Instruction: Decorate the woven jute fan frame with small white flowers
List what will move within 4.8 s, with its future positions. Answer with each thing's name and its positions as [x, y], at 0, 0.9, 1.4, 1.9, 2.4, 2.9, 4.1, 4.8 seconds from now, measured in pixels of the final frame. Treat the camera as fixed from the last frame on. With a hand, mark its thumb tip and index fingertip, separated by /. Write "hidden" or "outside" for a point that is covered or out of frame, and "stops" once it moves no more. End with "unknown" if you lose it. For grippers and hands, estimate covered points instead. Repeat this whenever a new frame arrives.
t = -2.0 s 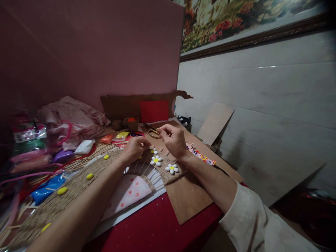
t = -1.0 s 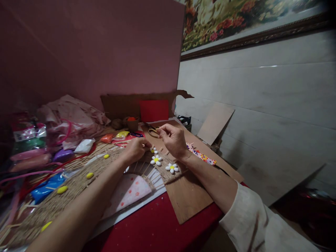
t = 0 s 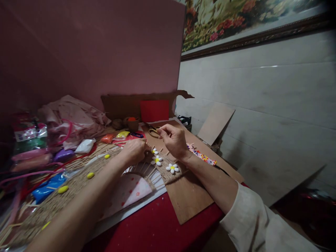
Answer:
left hand: [143, 152]/[150, 154] [149, 148]/[152, 150] [141, 148]/[149, 148] [143, 150]/[151, 152] [145, 151]/[154, 150] [140, 152]/[148, 153] [153, 136]/[153, 136] [152, 140]/[147, 141]
right hand: [158, 129]/[158, 135] [157, 130]/[158, 135] [157, 131]/[157, 136] [156, 131]/[157, 136] [157, 132]/[157, 136] [157, 131]/[157, 135] [149, 143]/[149, 139] [149, 144]/[149, 144]

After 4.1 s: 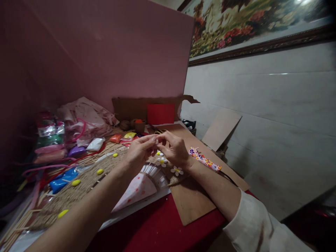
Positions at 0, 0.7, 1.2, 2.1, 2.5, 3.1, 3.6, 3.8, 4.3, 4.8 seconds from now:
small white clay petal: hidden [157, 144] [161, 136] [157, 139] [158, 138] [155, 139] [155, 138] hidden hidden hidden
white clay lump: hidden hidden [143, 143] [145, 144] hidden hidden hidden hidden hidden [145, 150]
left hand: [161, 138]/[160, 138] [159, 142]/[154, 142] [148, 134]/[146, 138] [149, 136]/[149, 138] [148, 139]/[146, 140] [155, 137]/[154, 142] [158, 137]/[158, 143] [159, 140]/[153, 144] [157, 139]/[157, 140] [154, 136]/[157, 138]
right hand: [155, 144]/[156, 141] [156, 145]/[155, 145] [163, 134]/[161, 136] [160, 138]/[158, 137] [159, 138]/[158, 137] [157, 141]/[159, 139] [161, 135]/[157, 135] [162, 134]/[158, 136] [162, 134]/[161, 135] [161, 134]/[160, 138]

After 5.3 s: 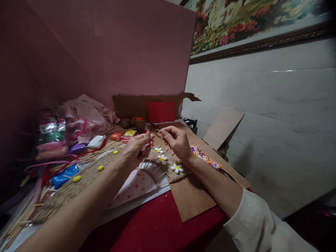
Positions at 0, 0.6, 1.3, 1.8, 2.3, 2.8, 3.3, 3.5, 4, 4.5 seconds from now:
white clay lump: [143, 148] [140, 154] [140, 155] [140, 155] [140, 155] [140, 155] hidden hidden hidden hidden
left hand: [154, 133]/[154, 137] [154, 138]/[157, 134] [157, 140]/[156, 137] [157, 140]/[157, 135] [156, 139]/[156, 135] [157, 139]/[156, 136] [156, 134]/[154, 142] [156, 134]/[156, 143] [158, 138]/[155, 143] [157, 137]/[155, 143]
right hand: [162, 131]/[159, 134] [161, 132]/[159, 134] [159, 134]/[157, 136] [158, 136]/[156, 137] [158, 137]/[156, 138] [158, 137]/[156, 138] [154, 140]/[155, 139] stops

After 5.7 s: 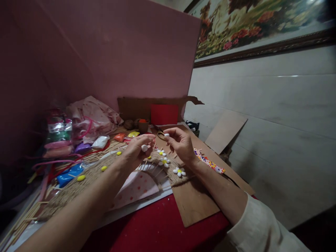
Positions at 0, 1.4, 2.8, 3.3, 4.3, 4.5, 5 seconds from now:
small white clay petal: [166, 135] [163, 138] [159, 141] stops
left hand: [155, 141]/[154, 139] [157, 136]/[159, 138] [162, 140]/[157, 146] [160, 136]/[160, 144] [160, 137]/[158, 144] stops
right hand: [164, 136]/[164, 134] [160, 139]/[162, 137] [158, 142]/[158, 141] stops

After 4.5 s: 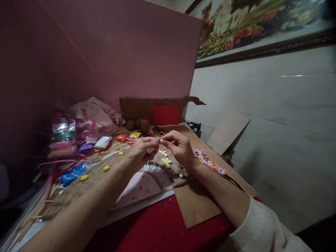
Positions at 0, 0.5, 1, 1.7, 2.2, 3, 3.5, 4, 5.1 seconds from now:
left hand: [163, 138]/[160, 145] [163, 140]/[158, 146] [163, 139]/[160, 145] [160, 136]/[160, 143] [163, 141]/[160, 144] [159, 152]/[159, 151] [159, 153]/[159, 153] [158, 153]/[159, 154] [156, 155]/[155, 159]
right hand: [161, 141]/[161, 141] [160, 143]/[160, 142] [161, 142]/[161, 142] [161, 141]/[162, 141] [162, 141]/[162, 140] [169, 134]/[167, 136] stops

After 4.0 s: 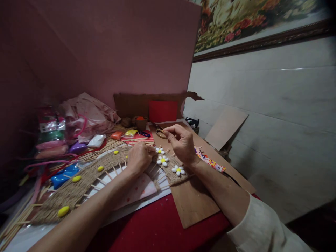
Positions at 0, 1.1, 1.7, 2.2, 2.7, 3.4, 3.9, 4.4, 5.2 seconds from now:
left hand: [154, 151]/[156, 153] [152, 154]/[152, 157] [152, 154]/[153, 157] [153, 153]/[156, 154] [150, 145]/[153, 137] [152, 146]/[149, 145] [151, 150]/[148, 149] [151, 154]/[147, 152] [151, 147]/[150, 155]
right hand: [165, 131]/[163, 134] [165, 131]/[163, 134] [165, 131]/[163, 134] [165, 131]/[163, 134] [166, 130]/[162, 133] [152, 150]/[151, 149] [151, 153]/[149, 153] [150, 156]/[149, 157] [149, 153]/[149, 151]

